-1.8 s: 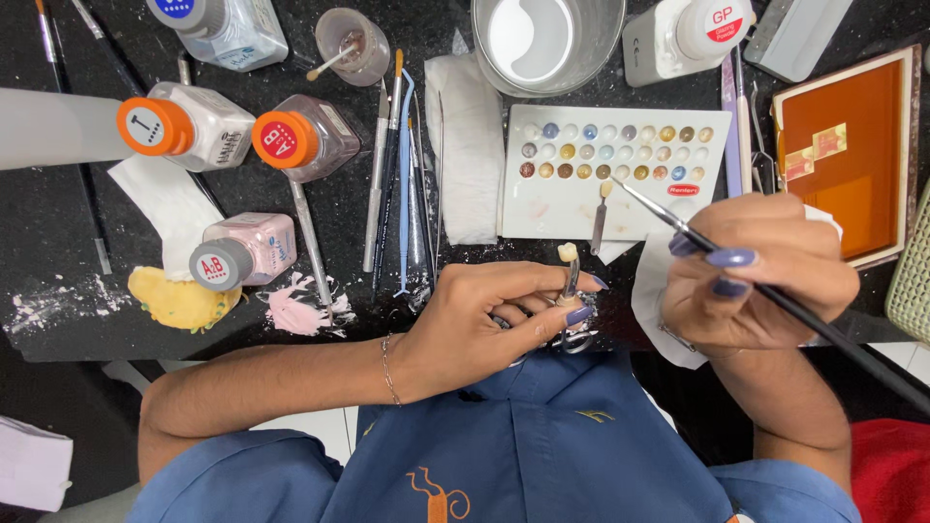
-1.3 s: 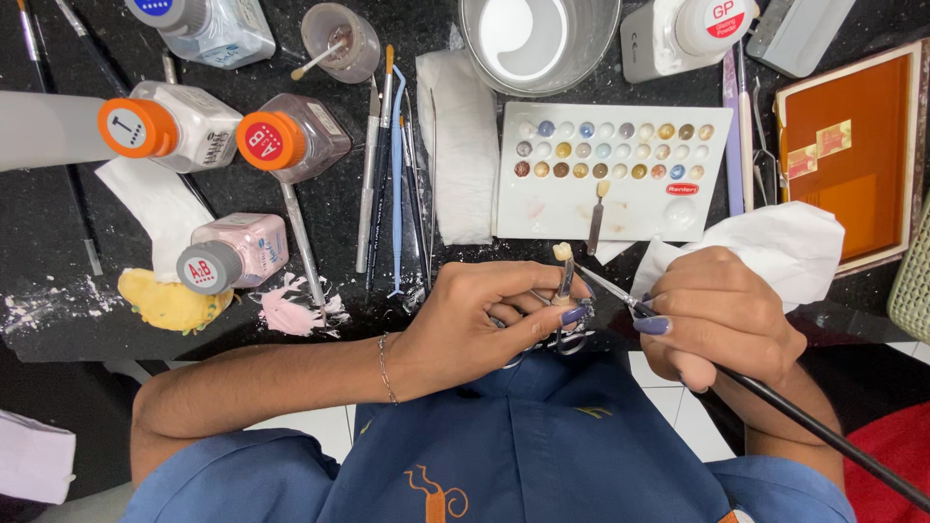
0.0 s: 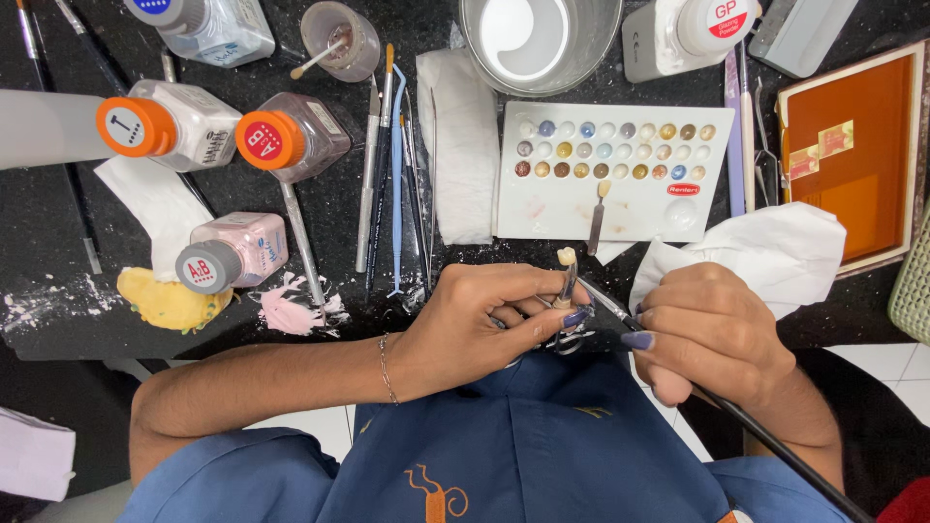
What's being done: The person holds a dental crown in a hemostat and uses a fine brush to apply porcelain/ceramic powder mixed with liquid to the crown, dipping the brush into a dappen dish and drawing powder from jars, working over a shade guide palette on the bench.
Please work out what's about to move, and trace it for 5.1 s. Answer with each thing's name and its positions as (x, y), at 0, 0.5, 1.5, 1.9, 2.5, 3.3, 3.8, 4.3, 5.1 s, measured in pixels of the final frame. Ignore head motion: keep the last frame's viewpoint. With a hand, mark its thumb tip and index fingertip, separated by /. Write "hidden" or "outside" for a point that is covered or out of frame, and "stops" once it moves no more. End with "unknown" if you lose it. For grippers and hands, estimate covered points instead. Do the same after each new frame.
fine brush with long black handle: (708, 392) (665, 407) (668, 408) (704, 394) (685, 401) (677, 400) (686, 397) (714, 393) (714, 381)
right hand: (621, 375)/(632, 332) (599, 398)/(622, 341) (616, 397)/(634, 342) (633, 370)/(647, 348) (634, 392)/(640, 352) (621, 397)/(626, 348) (624, 393)/(630, 345) (649, 384)/(675, 357) (642, 365)/(653, 333)

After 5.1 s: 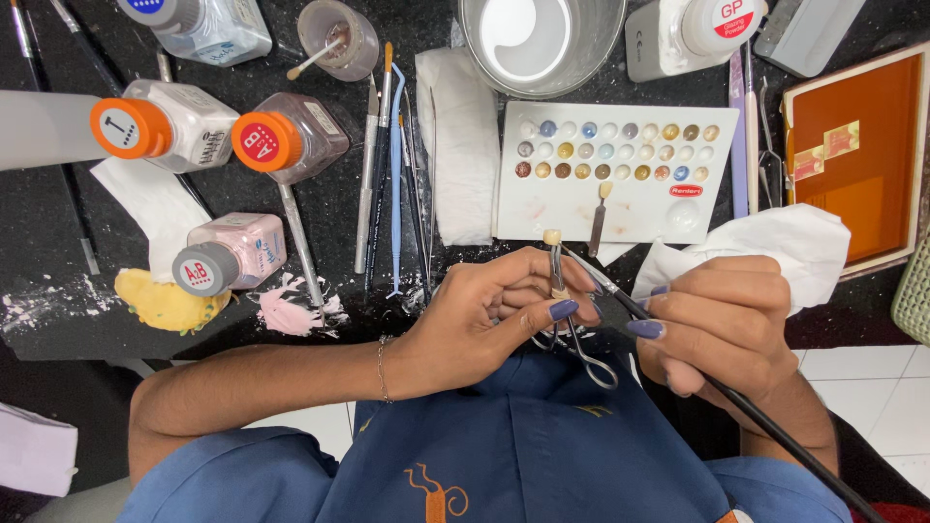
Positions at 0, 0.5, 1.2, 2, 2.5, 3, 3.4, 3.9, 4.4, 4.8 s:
fine brush with long black handle: (715, 384) (734, 385) (697, 379) (732, 348) (733, 356) (725, 364) (724, 361) (720, 367) stops
right hand: (643, 366)/(654, 334) (650, 344)/(674, 337) (621, 341)/(642, 329) (642, 286)/(656, 300) (632, 287)/(651, 296) (623, 302)/(644, 301) (624, 302)/(643, 302) (617, 313)/(644, 306) stops

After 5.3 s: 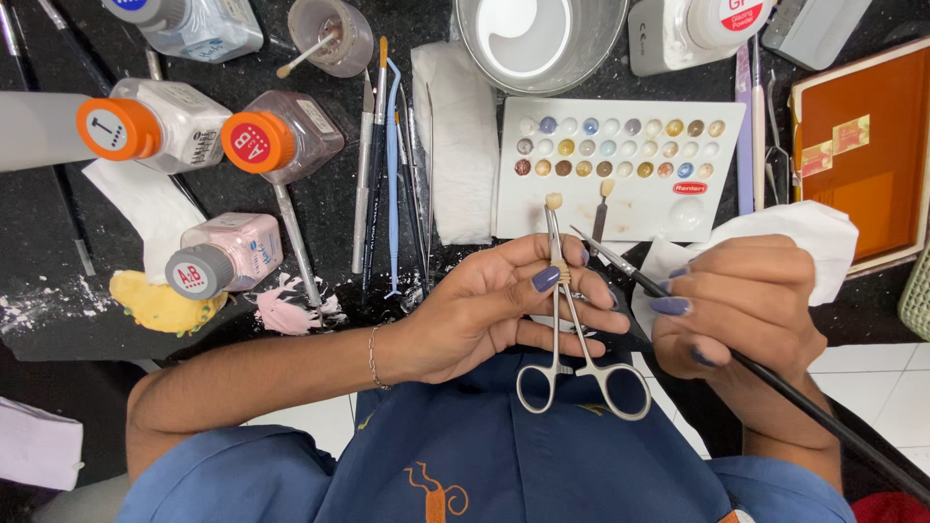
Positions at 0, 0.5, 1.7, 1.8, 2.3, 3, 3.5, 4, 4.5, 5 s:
steel hemostat clamping a dental crown: (564, 291) (563, 300) (475, 243) (468, 247) (466, 224) (440, 220) (401, 202) (388, 204) (386, 205) (401, 211)
fine brush with long black handle: (741, 360) (737, 354) (851, 70) outside outside outside (803, 147) (558, 326) (574, 325) (560, 207)
left hand: (552, 280)/(587, 263) (548, 275)/(586, 273) (478, 244)/(494, 227) (461, 233)/(490, 216) (467, 212)/(485, 209) (443, 196)/(463, 193) (396, 174)/(415, 175) (374, 169)/(396, 186) (371, 172)/(394, 189) (389, 174)/(409, 189)
right hand: (657, 293)/(668, 313) (646, 280)/(658, 291) outside/(899, 142) outside/(927, 116) (720, 15)/outside (697, 29)/(706, 46) (922, 176)/(850, 183) (602, 392)/(592, 354) (619, 393)/(602, 366) (579, 258)/(576, 236)

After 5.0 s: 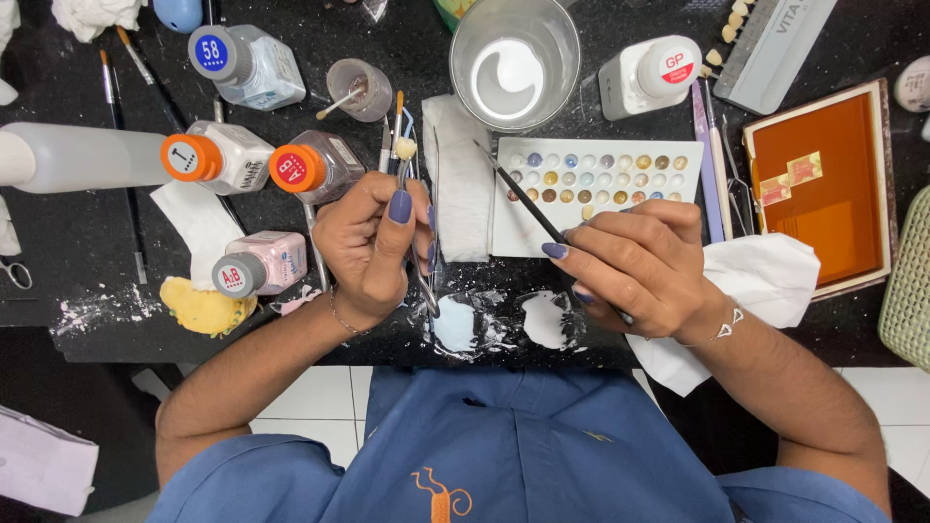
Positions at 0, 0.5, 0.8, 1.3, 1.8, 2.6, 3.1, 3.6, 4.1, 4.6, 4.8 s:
steel hemostat clamping a dental crown: (411, 235) (415, 237) (409, 236) (393, 238) (398, 244) (415, 245) (415, 247) (430, 253) (422, 253) (412, 252) (409, 253)
fine brush with long black handle: (554, 234) (556, 225) (551, 227) (548, 245) (551, 233) (564, 221) (578, 271) (861, 300) (865, 379) (774, 363) (761, 358)
left hand: (402, 203)/(419, 218) (408, 206)/(424, 218) (403, 205)/(417, 217) (389, 208)/(400, 223) (393, 216)/(407, 226) (409, 216)/(425, 226) (409, 216)/(425, 225) (431, 223)/(444, 232) (421, 224)/(433, 232) (410, 226)/(420, 233) (410, 226)/(418, 232)
right hand: (572, 281)/(568, 260) (574, 273)/(570, 246) (566, 294)/(563, 252) (572, 312)/(562, 267) (574, 268)/(568, 250) (583, 255)/(579, 234) (596, 331)/(594, 291) outside outside/(918, 403) (811, 380)/(815, 379) (789, 373)/(798, 372)

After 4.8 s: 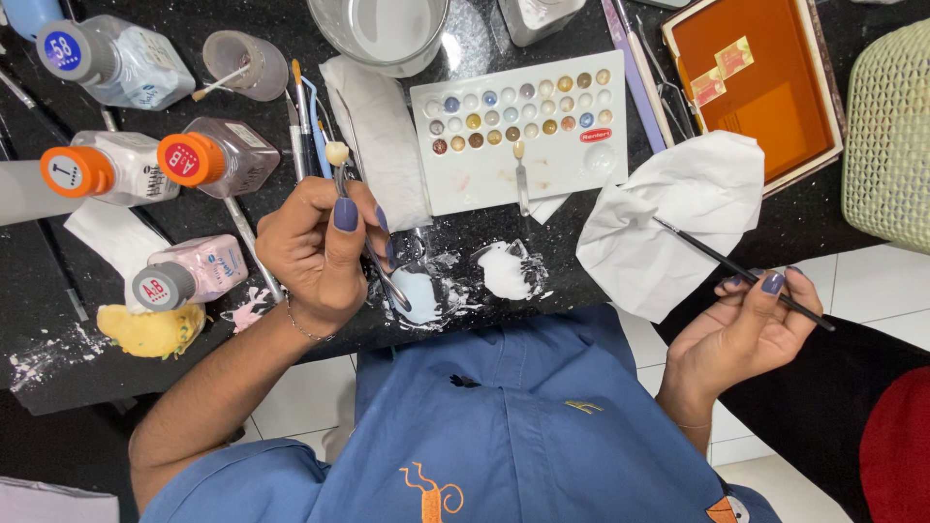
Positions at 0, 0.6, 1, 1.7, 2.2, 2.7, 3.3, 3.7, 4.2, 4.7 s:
steel hemostat clamping a dental crown: (357, 235) (364, 233) (367, 236) (374, 240) (372, 238) (372, 237) (375, 238) stops
fine brush with long black handle: (744, 273) (733, 273) (731, 277) (721, 277) (722, 281) (704, 284) (717, 295) (687, 292) (682, 303) (704, 323)
left hand: (349, 206)/(364, 213) (356, 204)/(372, 212) (359, 207)/(376, 214) (367, 212)/(381, 216) (367, 209)/(379, 214) (366, 209)/(381, 216) (370, 212)/(384, 217) (371, 209)/(385, 216) stops
right hand: (773, 282)/(782, 279) (760, 292)/(763, 293) (752, 299)/(758, 296) (756, 303)/(749, 287) (731, 307)/(725, 295) (735, 309)/(725, 303) (719, 326)/(718, 312) (699, 308)/(707, 291) (691, 314)/(683, 299) (690, 326)/(701, 309)

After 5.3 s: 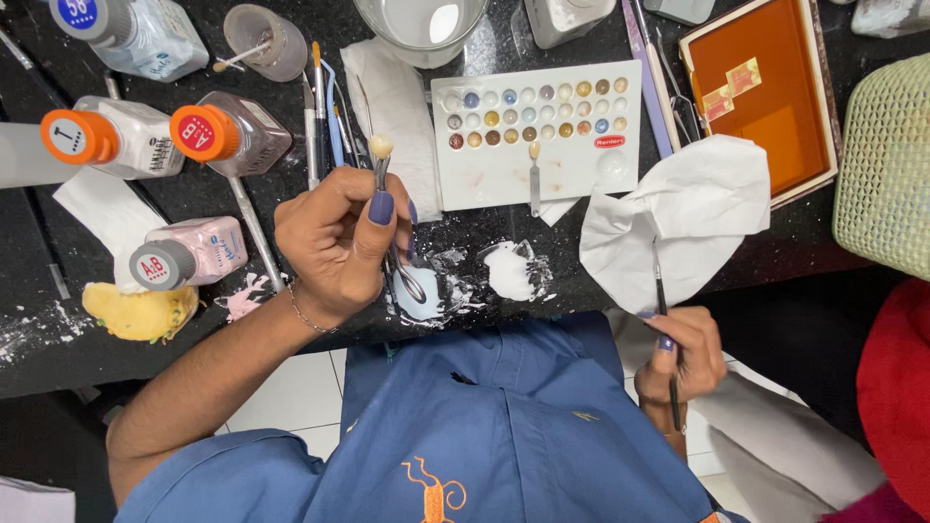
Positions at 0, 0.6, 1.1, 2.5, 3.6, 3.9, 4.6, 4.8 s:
steel hemostat clamping a dental crown: (388, 228) (394, 230) (392, 235) (394, 183) (326, 141) (346, 153) (386, 182) (388, 186)
fine brush with long black handle: (666, 334) (656, 332) (652, 338) (668, 355) (655, 201) (692, 162) (639, 174) (628, 158)
left hand: (386, 195)/(398, 206) (396, 197)/(407, 204) (394, 201)/(403, 208) (387, 153)/(410, 138) (337, 138)/(344, 104) (368, 142)/(367, 117) (407, 178)/(395, 167) (409, 178)/(393, 177)
right hand: (668, 336)/(660, 319) (657, 335)/(657, 320) (646, 340)/(646, 326) (655, 338)/(652, 321) (558, 173)/(545, 160) (561, 154)/(553, 154) (506, 164)/(517, 158) (502, 154)/(512, 154)

